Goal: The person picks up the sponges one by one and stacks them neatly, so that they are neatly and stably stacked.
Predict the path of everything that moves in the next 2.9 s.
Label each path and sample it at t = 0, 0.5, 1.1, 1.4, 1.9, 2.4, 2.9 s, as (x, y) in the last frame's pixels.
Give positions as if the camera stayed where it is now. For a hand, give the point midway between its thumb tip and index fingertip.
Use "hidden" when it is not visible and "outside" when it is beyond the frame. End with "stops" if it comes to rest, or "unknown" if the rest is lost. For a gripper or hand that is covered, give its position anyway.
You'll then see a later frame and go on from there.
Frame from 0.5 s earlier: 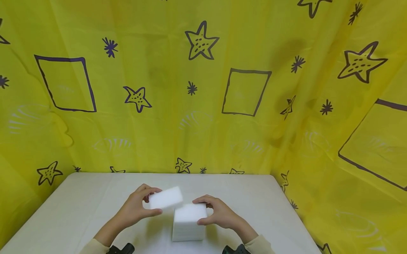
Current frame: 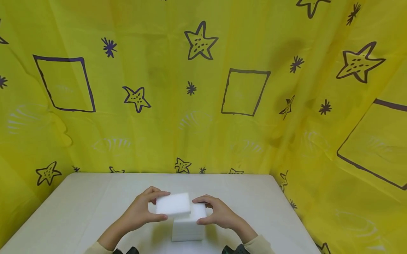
white rectangular sponge: (174, 205) (180, 208) (185, 209) (186, 209) (188, 209) stops
left hand: (172, 206) (179, 210) (185, 211) (185, 211) (187, 210) stops

